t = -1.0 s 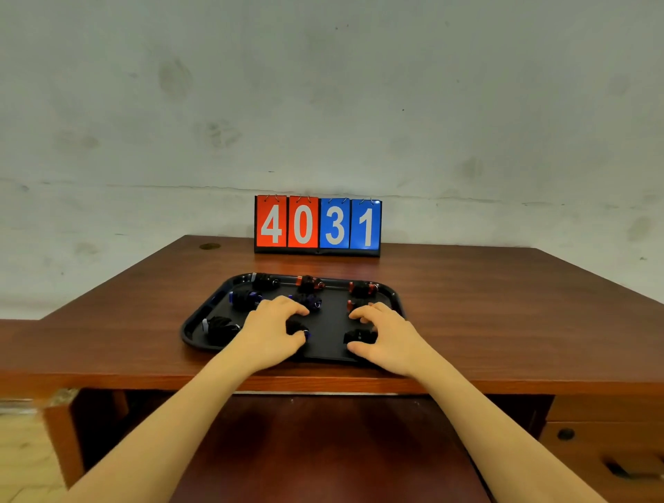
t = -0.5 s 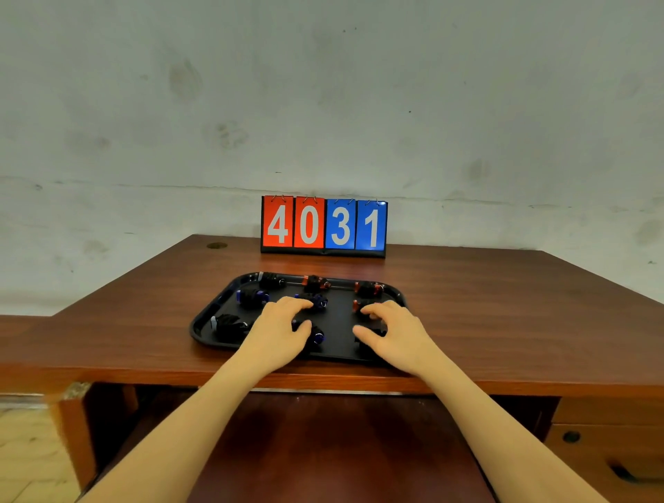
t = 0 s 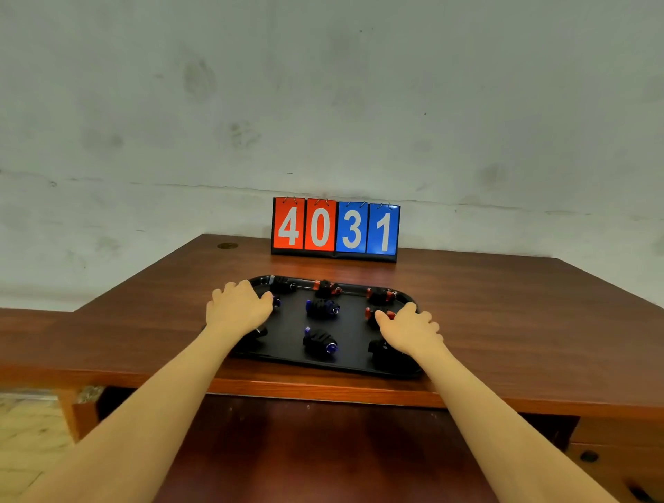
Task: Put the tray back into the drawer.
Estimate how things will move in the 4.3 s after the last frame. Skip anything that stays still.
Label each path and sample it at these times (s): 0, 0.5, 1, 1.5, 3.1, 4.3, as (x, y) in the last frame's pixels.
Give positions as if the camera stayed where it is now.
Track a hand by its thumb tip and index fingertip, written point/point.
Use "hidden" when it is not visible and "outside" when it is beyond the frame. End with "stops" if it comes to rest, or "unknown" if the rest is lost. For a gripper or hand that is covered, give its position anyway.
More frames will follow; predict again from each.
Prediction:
black tray of headlamps: (319, 323) (319, 321) (314, 318) (301, 318) outside outside
left hand: (268, 291)/(248, 290) (262, 287)/(246, 304) (244, 291)/(227, 304) (201, 310)/(207, 307) outside/(77, 474) outside
right hand: (379, 311)/(410, 308) (376, 305)/(406, 311) (392, 310)/(414, 314) (399, 333)/(401, 328) outside/(468, 489) outside

